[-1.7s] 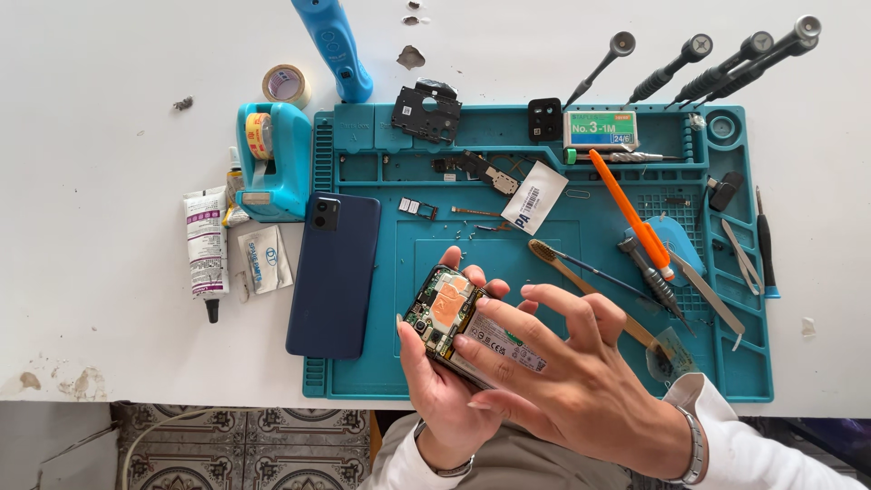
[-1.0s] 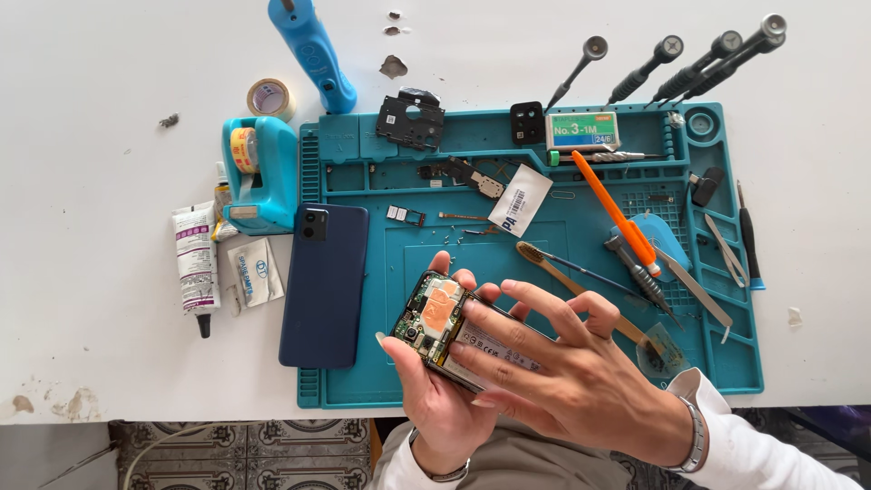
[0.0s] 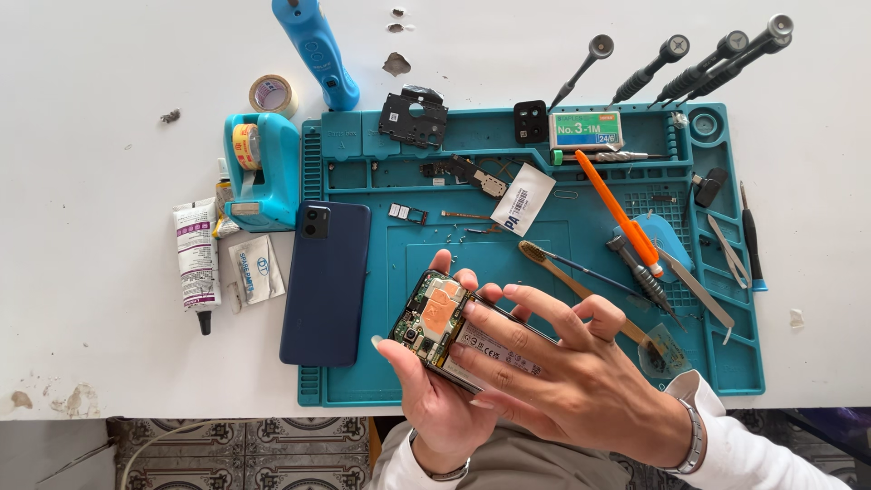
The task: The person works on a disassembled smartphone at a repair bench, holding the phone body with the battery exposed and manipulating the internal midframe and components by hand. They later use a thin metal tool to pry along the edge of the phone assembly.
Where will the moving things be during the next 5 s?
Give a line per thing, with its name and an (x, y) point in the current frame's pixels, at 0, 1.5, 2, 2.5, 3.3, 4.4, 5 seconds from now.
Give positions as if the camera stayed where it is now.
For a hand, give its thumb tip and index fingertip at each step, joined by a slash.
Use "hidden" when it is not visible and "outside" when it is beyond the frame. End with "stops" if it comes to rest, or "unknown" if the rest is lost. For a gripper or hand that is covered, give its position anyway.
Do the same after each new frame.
opened smartphone body with exposed battery: (478, 343) (477, 345) (479, 348) (485, 354) (507, 337) (510, 338) (524, 352)
left hand: (370, 342)/(438, 260) (406, 334)/(453, 260) (406, 328)/(459, 272) (374, 328)/(455, 270) (479, 397)/(438, 321) (470, 394)/(464, 342) (473, 413)/(473, 376)
right hand: (477, 407)/(459, 361) (474, 414)/(459, 360) (474, 422)/(458, 361) (473, 438)/(467, 340) (514, 391)/(503, 295) (523, 387)/(495, 328) (537, 409)/(518, 346)

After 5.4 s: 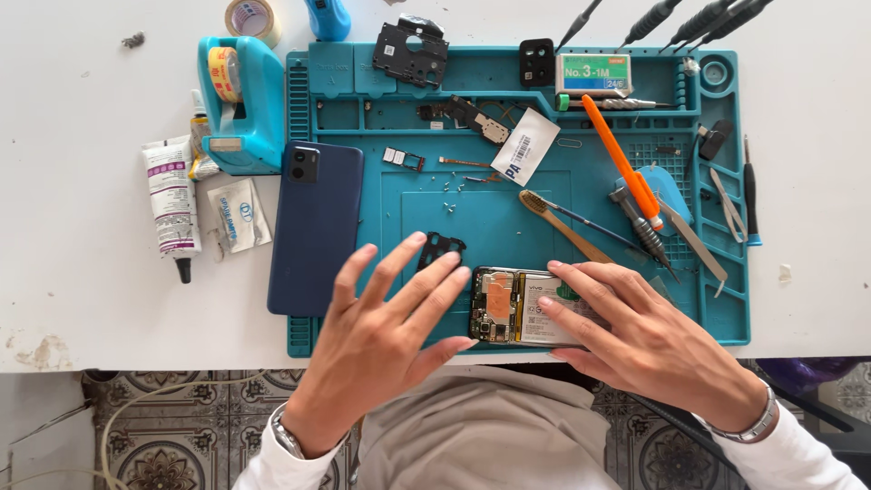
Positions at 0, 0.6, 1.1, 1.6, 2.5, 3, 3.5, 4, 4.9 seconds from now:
left hand: (470, 340)/(459, 274) (474, 365)/(468, 331) (474, 365)/(462, 330) (479, 361)/(464, 325) (479, 363)/(474, 333) (491, 363)/(485, 306) (493, 366)/(485, 301) (491, 371)/(486, 304) (487, 372)/(448, 345)
right hand: (557, 362)/(543, 302) (549, 352)/(535, 292) (521, 348)/(522, 295) (503, 339)/(503, 278) (501, 337)/(498, 267) (500, 329)/(497, 268) (503, 330)/(491, 288) (513, 339)/(497, 298) (525, 360)/(503, 335)

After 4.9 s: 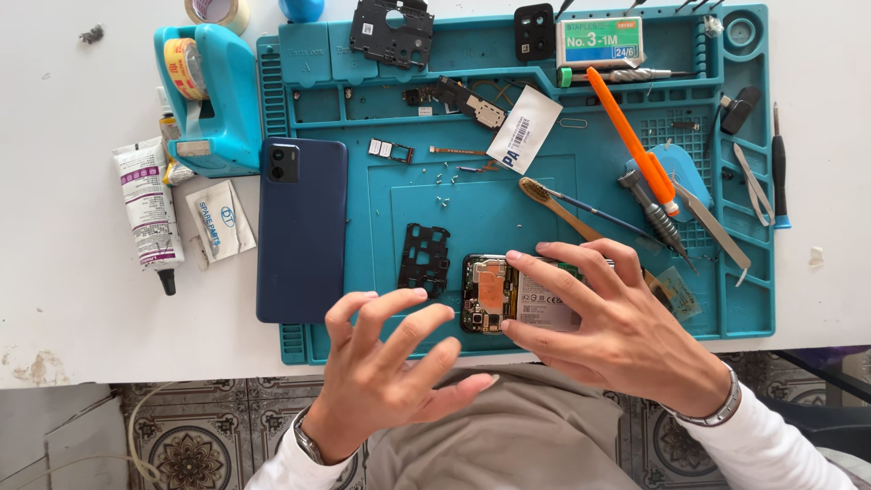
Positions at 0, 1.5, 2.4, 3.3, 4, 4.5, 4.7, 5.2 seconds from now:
opened smartphone body with exposed battery: (540, 294) (539, 294) (539, 295) (672, 251) (500, 304) stops
black plastic motherboard cover with cutouts: (425, 259) (425, 259) (425, 259) (395, 243) (369, 222) stops
left hand: (489, 373)/(448, 346) (491, 369)/(469, 318) (482, 362)/(447, 313) (451, 318)/(425, 264) (466, 349)/(446, 256) (460, 364)/(436, 307) (458, 370)/(445, 311) (450, 363)/(443, 311)
right hand: (530, 357)/(505, 334) (528, 357)/(497, 331) (512, 353)/(493, 290) (614, 289)/(670, 190) (481, 351)/(474, 266) (521, 351)/(517, 267) (477, 378)/(455, 321) (477, 370)/(450, 323)

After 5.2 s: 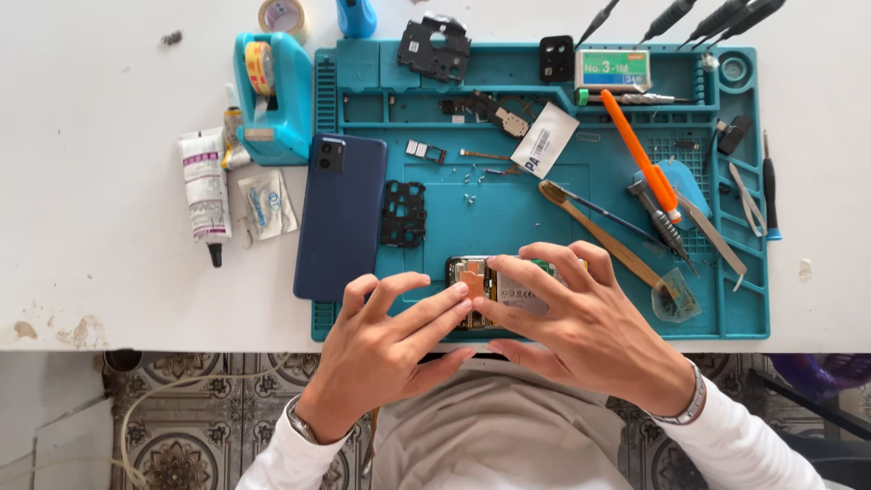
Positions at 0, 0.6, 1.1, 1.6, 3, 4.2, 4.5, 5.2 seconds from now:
opened smartphone body with exposed battery: (516, 293) (518, 292) (517, 293) (528, 266) (531, 260) (524, 260) stops
thin blue-handled tool with metal tip: (607, 215) (607, 215) (607, 215) (607, 215) (647, 374) (689, 308) (690, 309) (685, 317)
left hand: (468, 349)/(465, 298) (470, 358)/(466, 321) (481, 352)/(472, 312) (498, 280)/(485, 265) stops
right hand: (493, 356)/(471, 309) (516, 359)/(495, 328) (544, 334)/(544, 282) (571, 290)/(566, 253) (593, 288)/(596, 273) (563, 282)/(573, 269) stops

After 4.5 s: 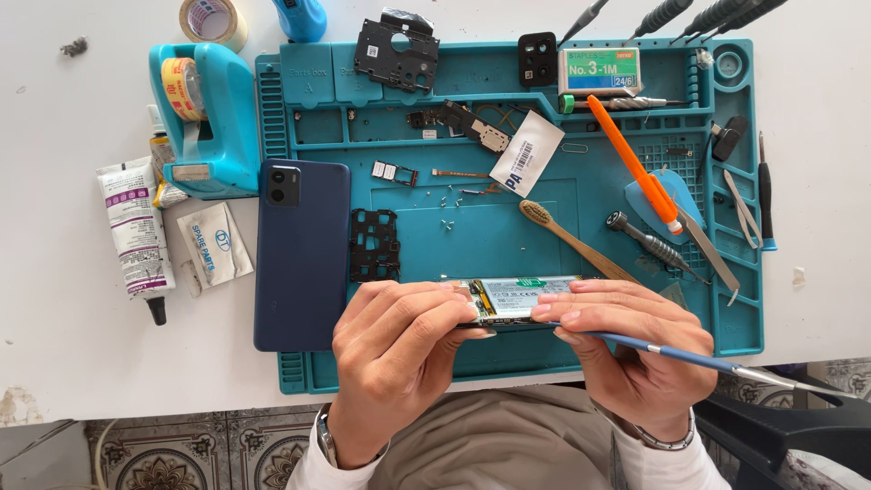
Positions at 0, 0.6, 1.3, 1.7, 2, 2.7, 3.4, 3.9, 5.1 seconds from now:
thin blue-handled tool with metal tip: (698, 359) (693, 368) (683, 402) (736, 338) (707, 320) (693, 326) (678, 339) (688, 353) (687, 352)
right hand: (556, 321)/(566, 308) (558, 316)/(566, 312) (555, 316)/(562, 316) (590, 305)/(601, 295) (584, 302)/(598, 285) (558, 300)/(568, 286) (558, 301)/(566, 289) stops

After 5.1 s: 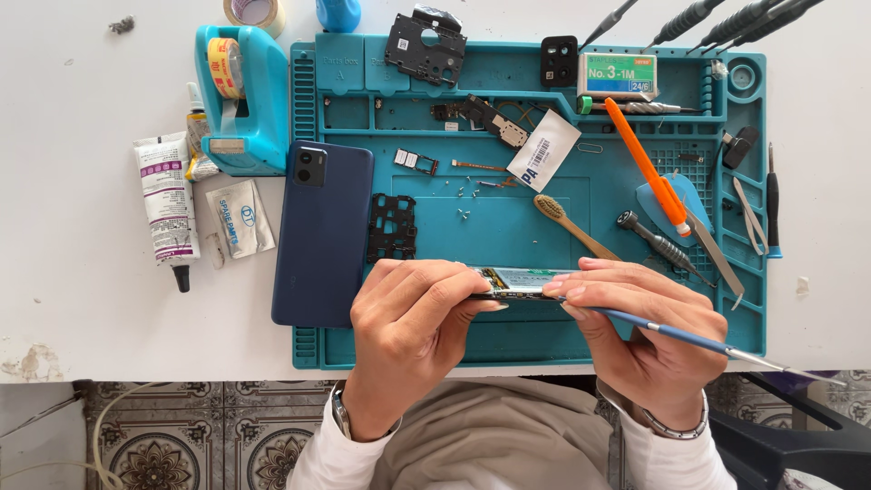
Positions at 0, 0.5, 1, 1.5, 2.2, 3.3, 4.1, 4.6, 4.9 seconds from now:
opened smartphone body with exposed battery: (519, 283) (528, 315) (523, 313) stops
thin blue-handled tool with metal tip: (694, 339) (716, 358) (604, 396) (602, 391) (579, 378) (507, 348) (520, 352) (487, 373) (555, 360)
left hand: (495, 293)/(479, 279) (459, 356)/(472, 344) (462, 367)/(464, 347) (485, 370)/(479, 329) (482, 363)/(481, 327) (457, 318)/(435, 271) (460, 321)/(447, 277) (458, 325)/(462, 285) (473, 336)/(480, 294)
right hand: (565, 293)/(573, 282) (606, 332)/(607, 318) (561, 341)/(562, 322) (560, 341)/(559, 323) (576, 339)/(555, 315) (530, 322)/(490, 297) (540, 335)/(491, 294) (531, 332)/(492, 287) (574, 333)/(536, 297)

